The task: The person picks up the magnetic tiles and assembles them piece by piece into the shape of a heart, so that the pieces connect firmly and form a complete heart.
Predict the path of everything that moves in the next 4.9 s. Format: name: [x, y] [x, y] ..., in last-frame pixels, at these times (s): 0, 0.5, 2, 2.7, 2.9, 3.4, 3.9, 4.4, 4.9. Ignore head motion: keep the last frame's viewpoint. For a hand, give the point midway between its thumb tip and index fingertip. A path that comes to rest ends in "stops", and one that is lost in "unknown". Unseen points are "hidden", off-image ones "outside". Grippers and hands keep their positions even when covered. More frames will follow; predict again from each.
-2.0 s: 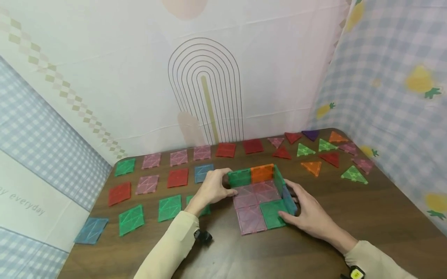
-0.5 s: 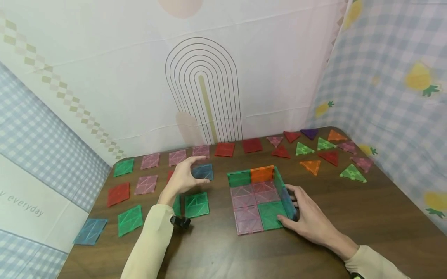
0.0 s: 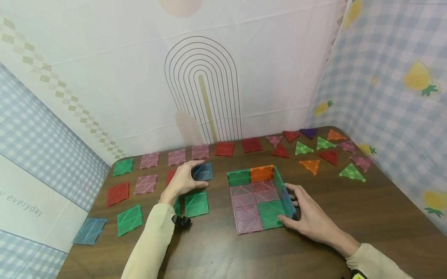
blue square magnetic tile: [203, 172] [205, 172] [228, 191] stops
green square magnetic tile: [196, 204] [196, 204] [196, 204] [196, 204] [196, 204] [196, 204] [198, 206] [215, 214] [231, 218]
left hand: [208, 172] [211, 173] [227, 191] [215, 190] [209, 193] [202, 200] [206, 203] [218, 211] [228, 216]
right hand: [281, 199] [281, 200] [281, 201] [281, 201] [281, 201] [288, 202] stops

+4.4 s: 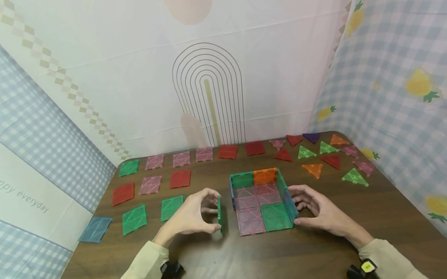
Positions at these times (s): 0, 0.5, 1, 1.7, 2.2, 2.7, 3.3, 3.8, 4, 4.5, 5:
green square magnetic tile: [219, 214] [234, 218] [236, 215] stops
green square magnetic tile: [172, 208] [172, 208] [172, 208] [172, 208] [172, 206] [182, 201] [192, 200] [204, 192] [215, 194] [261, 213] [281, 228]
left hand: [222, 212] [231, 217] [224, 206] [186, 194] [180, 207] [190, 202] [197, 196] [207, 189] [219, 190] [262, 210] [279, 225]

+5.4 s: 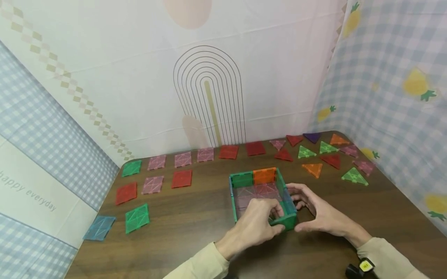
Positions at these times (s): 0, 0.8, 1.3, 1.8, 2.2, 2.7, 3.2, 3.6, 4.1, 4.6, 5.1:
red square magnetic tile: [182, 179] [182, 179] [182, 179] [182, 177] [186, 178] [196, 169] [239, 193] [251, 215] [256, 226] stops
left hand: [284, 223] [241, 171] [182, 170] [182, 177] [188, 178] [199, 169] [241, 192] [250, 214] [254, 225] [255, 224] [258, 206]

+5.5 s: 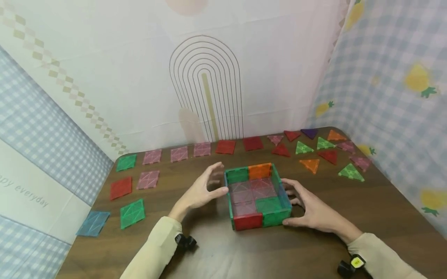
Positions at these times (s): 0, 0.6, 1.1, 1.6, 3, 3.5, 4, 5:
box of joined magnetic tiles: [256, 197] [235, 197] stops
blue square magnetic tile: [226, 182] [206, 185] stops
green square magnetic tile: [230, 211] [208, 210] stops
green square magnetic tile: [277, 219] [253, 218] stops
red square magnetic tile: [248, 222] [224, 222] stops
dark red square magnetic tile: [253, 143] [253, 143] [253, 143] [252, 147] [248, 162] [244, 175] stops
left hand: [227, 175] [211, 189] stops
right hand: [282, 199] [266, 191] [261, 151] [257, 155] [252, 159] [248, 170] [251, 150] [236, 154]

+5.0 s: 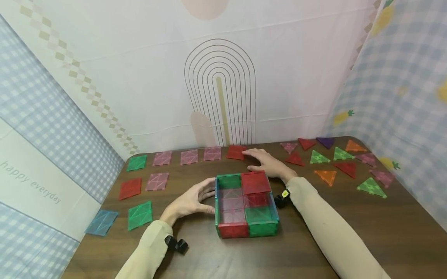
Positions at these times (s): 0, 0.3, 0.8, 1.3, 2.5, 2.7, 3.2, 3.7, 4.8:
box of joined magnetic tiles: [246, 205] [246, 205] [246, 205] [246, 205] [246, 205] [246, 205] [246, 205] [258, 207] [272, 206]
blue square magnetic tile: [217, 191] [217, 191] [217, 191] [217, 191] [217, 191] [217, 191] [217, 191] [227, 190] [240, 188]
green square magnetic tile: [217, 217] [217, 217] [217, 217] [217, 217] [217, 217] [217, 217] [217, 217] [228, 217] [241, 215]
green square magnetic tile: [263, 229] [263, 229] [263, 229] [263, 229] [263, 229] [263, 229] [263, 229] [274, 232] [289, 232]
red square magnetic tile: [233, 230] [233, 230] [233, 230] [233, 230] [233, 230] [233, 230] [233, 230] [244, 232] [258, 231]
dark red square magnetic tile: [256, 183] [256, 183] [256, 183] [256, 183] [256, 183] [256, 183] [256, 183] [267, 185] [281, 184]
red square magnetic tile: [236, 153] [247, 156] [255, 161] [274, 152] [261, 208] [261, 207] [261, 208] [272, 209] [287, 209]
left hand: [218, 193] [219, 193] [219, 193] [220, 194] [220, 193] [220, 193] [221, 196] [232, 196] [219, 162]
right hand: [247, 160] [251, 163] [259, 158] [277, 149] [266, 207] [265, 203] [266, 195] [291, 211] [297, 208]

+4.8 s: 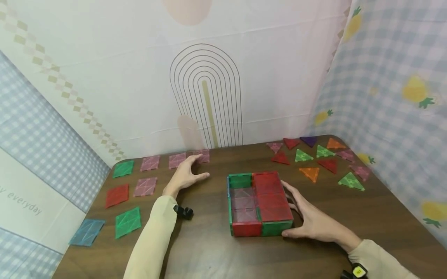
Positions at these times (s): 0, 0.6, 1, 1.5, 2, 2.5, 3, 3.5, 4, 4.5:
pink square magnetic tile: [202, 157] [203, 169] [204, 172] [237, 180] [242, 183] stops
pink square magnetic tile: [177, 160] [177, 160] [177, 160] [177, 160] [177, 160] [177, 160] [177, 160] [184, 168] [188, 173] [210, 182]
left hand: [207, 164] [204, 170] [203, 171] [233, 179] [240, 182] [214, 161] [182, 161] [186, 172] [187, 172] [208, 181]

